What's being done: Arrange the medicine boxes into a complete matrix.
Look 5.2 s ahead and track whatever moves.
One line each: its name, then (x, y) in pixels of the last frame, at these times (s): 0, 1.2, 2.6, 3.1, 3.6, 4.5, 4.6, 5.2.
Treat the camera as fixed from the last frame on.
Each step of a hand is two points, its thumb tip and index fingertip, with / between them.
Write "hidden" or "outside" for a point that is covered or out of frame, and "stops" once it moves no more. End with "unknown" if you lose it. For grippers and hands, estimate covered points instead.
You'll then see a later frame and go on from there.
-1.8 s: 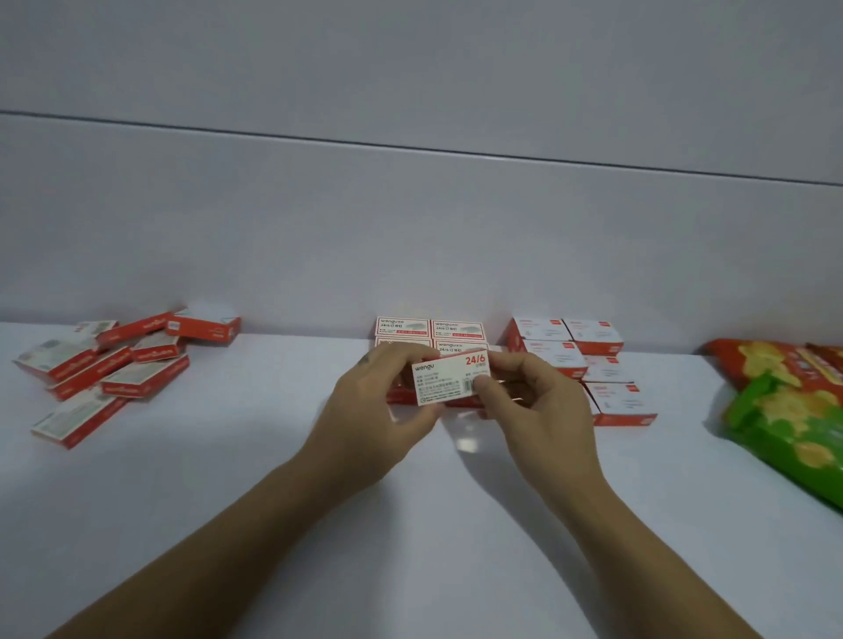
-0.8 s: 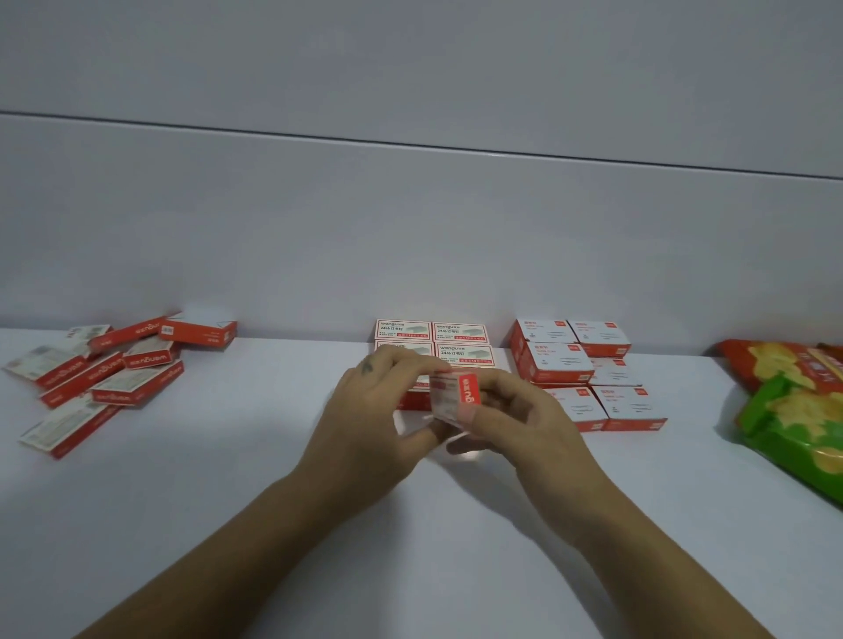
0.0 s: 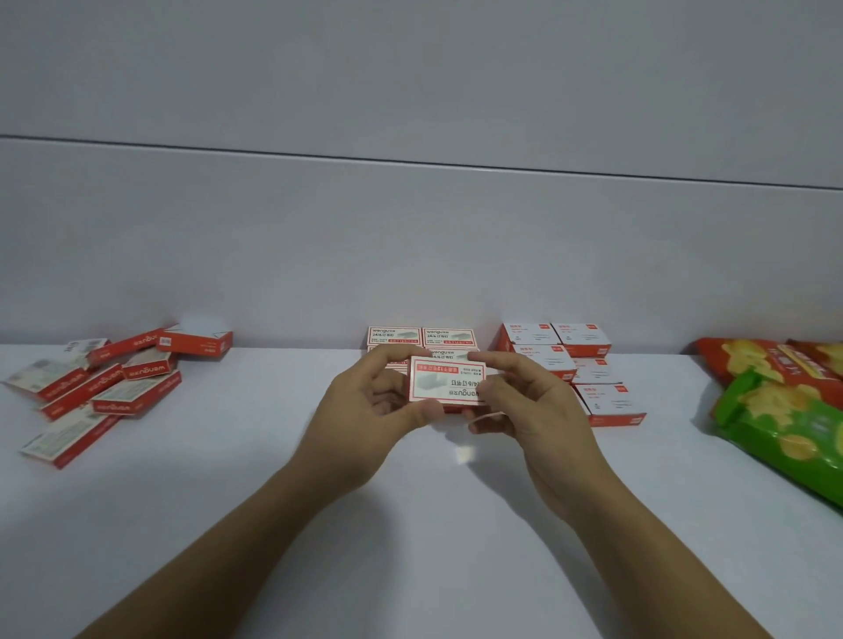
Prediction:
red and white printed box: (447, 382) (427, 391) (384, 430) (342, 437) stops
white box with red sides and red logo: (195, 340) (195, 340) (195, 340) (195, 340) (195, 340) (230, 341) (244, 345) (286, 374)
left hand: (437, 408)/(431, 356) (412, 415)/(414, 357) (381, 437)/(385, 395) (300, 407)/(298, 341) (97, 400)/(85, 345) (164, 386)/(156, 315) (209, 382)/(194, 302) (270, 396)/(261, 352)
right hand: (479, 386)/(466, 360) (443, 408)/(451, 358) (405, 430)/(407, 408) (323, 395)/(335, 336) (175, 367)/(196, 323) (255, 363)/(235, 346) (268, 365)/(248, 346) (289, 391)/(302, 337)

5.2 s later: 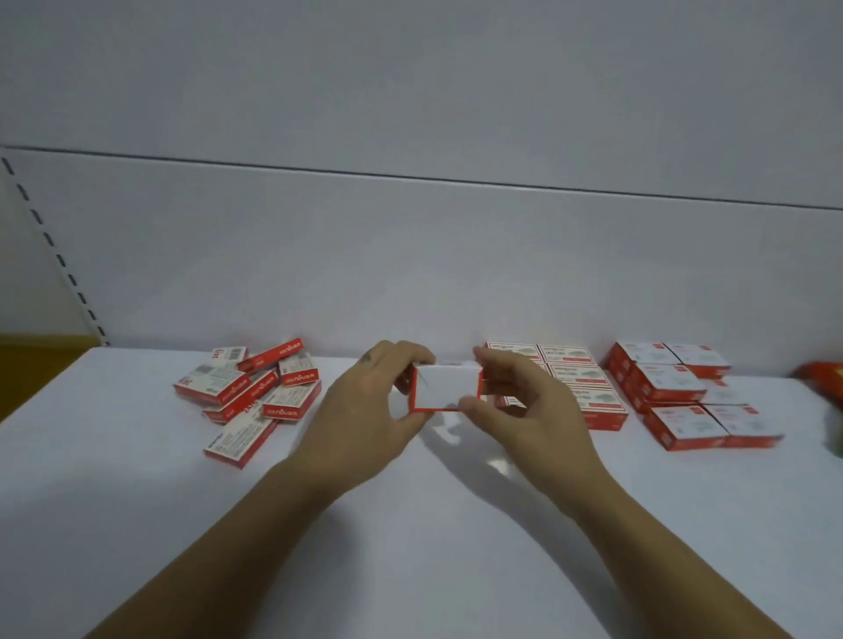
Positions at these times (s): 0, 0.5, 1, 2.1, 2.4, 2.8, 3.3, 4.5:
white box with red sides and red logo: (445, 386) (447, 391) (446, 387) (460, 403) (461, 375) (505, 372) (767, 371) (759, 388)
left hand: (438, 407)/(434, 365) (468, 411)/(453, 370) (458, 420)/(443, 362) (446, 373)/(460, 365) (460, 406)/(449, 344) (495, 398)/(492, 333) (690, 405)/(675, 330) (708, 429)/(666, 361)
right hand: (463, 402)/(471, 352) (467, 413)/(464, 385) (492, 394)/(471, 355) (488, 394)/(478, 375) (492, 380)/(479, 352) (524, 405)/(513, 337) (761, 398)/(746, 333) (743, 451)/(726, 378)

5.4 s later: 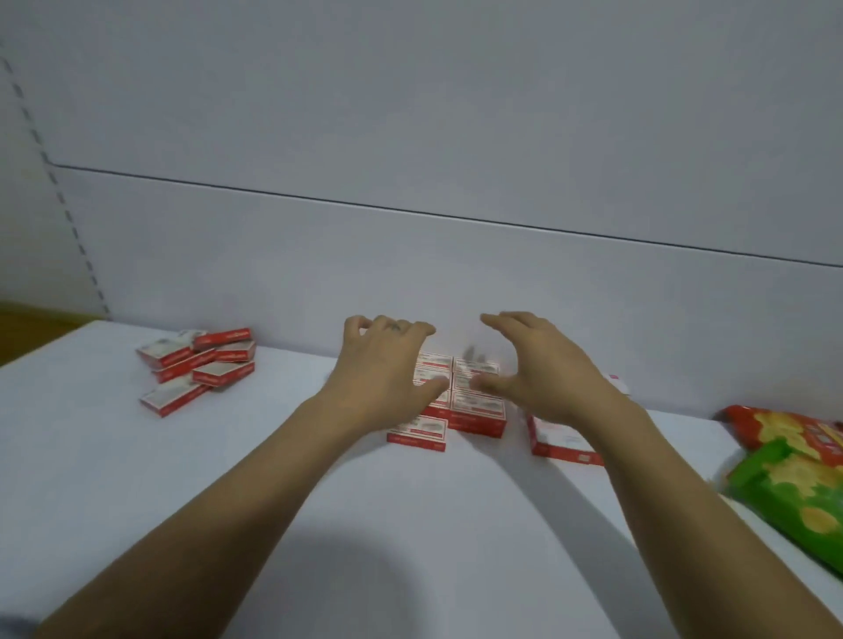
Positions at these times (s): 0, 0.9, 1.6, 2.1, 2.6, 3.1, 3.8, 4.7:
red and white printed box: (223, 373) (223, 373) (224, 375) (218, 371) (274, 327) (375, 339) (371, 363) (366, 363)
left hand: (452, 367)/(438, 314) (132, 387)/(104, 341) (212, 383)/(196, 350) (228, 362)/(198, 363) (257, 339)/(251, 308) (365, 356)/(361, 324) (359, 379)/(352, 344) (363, 377)/(355, 341)
right hand: (468, 378)/(479, 308) (193, 385)/(209, 367) (224, 388)/(212, 372) (259, 375)/(254, 346) (295, 327)/(282, 320) (393, 338)/(389, 319) (372, 372)/(392, 332) (385, 356)/(367, 352)

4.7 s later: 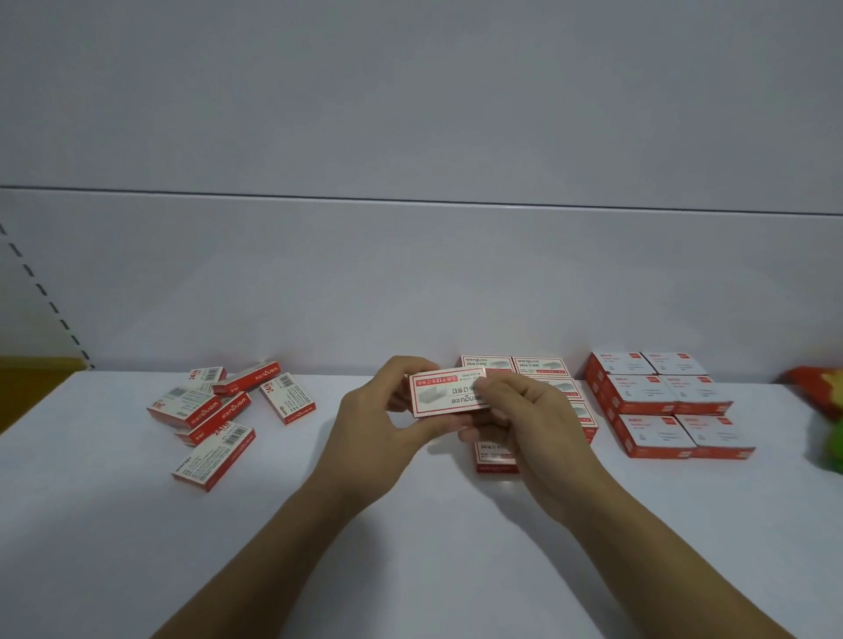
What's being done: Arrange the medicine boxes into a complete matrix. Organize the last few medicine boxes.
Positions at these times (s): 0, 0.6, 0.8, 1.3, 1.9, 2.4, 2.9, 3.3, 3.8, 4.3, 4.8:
red and white printed box: (448, 391) (449, 389) (446, 381) (443, 407) (489, 383) (586, 436) (569, 453) (573, 453) (578, 458) (574, 459) (571, 460)
left hand: (467, 418)/(445, 374) (451, 419)/(441, 362) (440, 398)/(424, 344) (437, 390)/(458, 378) (479, 404)/(472, 359) (536, 460)/(504, 362) (521, 459)/(484, 385) (516, 457)/(476, 402) (525, 458)/(488, 409) (364, 450)/(324, 397) (167, 500)/(127, 448)
right hand: (477, 384)/(455, 382) (477, 387)/(469, 375) (470, 394)/(478, 389) (462, 397)/(456, 386) (502, 404)/(487, 355) (598, 455)/(583, 417) (582, 469)/(578, 467) (582, 450)/(569, 446) (571, 447)/(576, 439) (384, 449)/(376, 374) (196, 495)/(229, 429)

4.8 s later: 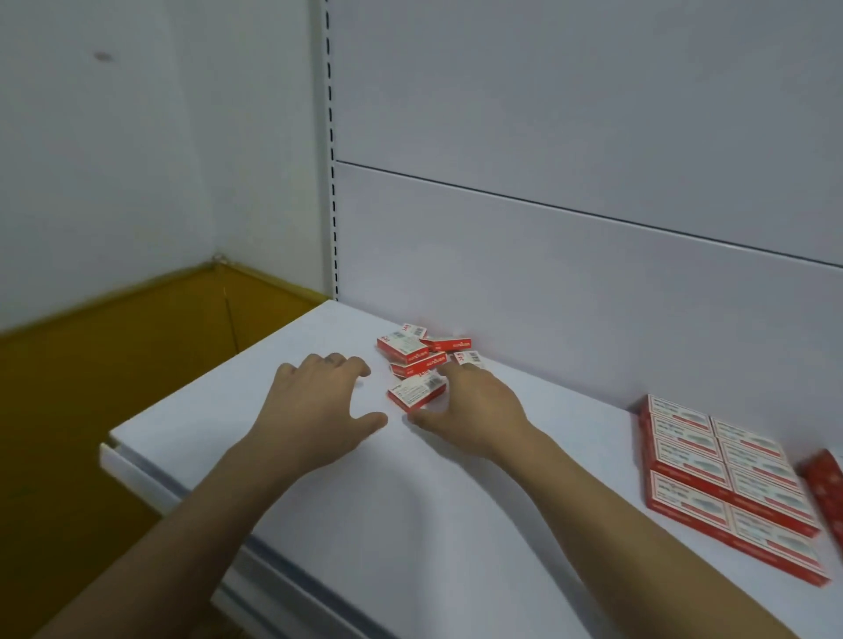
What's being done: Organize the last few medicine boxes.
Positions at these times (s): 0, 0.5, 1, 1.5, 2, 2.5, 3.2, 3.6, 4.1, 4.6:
red and white printed box: (418, 390) (415, 395) (526, 375) (614, 398) (594, 419) (594, 423) (597, 424) (596, 420) (592, 415) (599, 420)
left hand: (396, 405)/(374, 359) (404, 418)/(393, 360) (517, 424)/(511, 360) (602, 420)/(608, 388) (582, 446)/(590, 401) (586, 447)/(590, 401) (600, 452)/(602, 409) (600, 443)/(598, 400) (581, 401)/(572, 368) (609, 448)/(601, 395)
right hand: (407, 412)/(433, 375) (389, 405)/(420, 371) (500, 381)/(547, 349) (646, 404)/(650, 388) (629, 431)/(631, 404) (626, 433)/(630, 410) (598, 424)/(591, 410) (620, 428)/(613, 407) (592, 442)/(603, 415) (631, 427)/(619, 417)

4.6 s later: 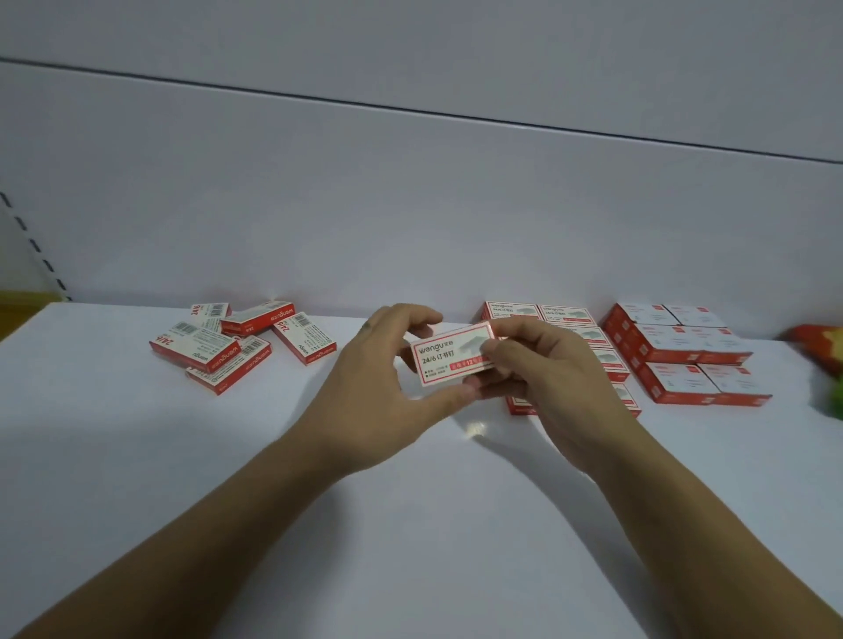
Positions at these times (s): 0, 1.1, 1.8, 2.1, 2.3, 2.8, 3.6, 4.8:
red and white printed box: (454, 353) (557, 389) (554, 391) (553, 393) (551, 392) (556, 391) (564, 388) (564, 388)
red and white printed box: (304, 337) (304, 337) (304, 337) (304, 337) (304, 337) (304, 337) (385, 383) (413, 323)
left hand: (471, 382)/(450, 326) (483, 418)/(478, 353) (463, 405)/(457, 362) (455, 404)/(450, 361) (452, 401)/(447, 358) (398, 361)/(387, 322) (379, 394)/(397, 373) (413, 357)/(403, 305)
right hand: (485, 348)/(472, 340) (562, 400)/(550, 362) (539, 404)/(535, 364) (538, 398)/(521, 371) (538, 399)/(522, 371) (412, 369)/(409, 309) (418, 379)/(417, 332) (450, 323)/(450, 300)

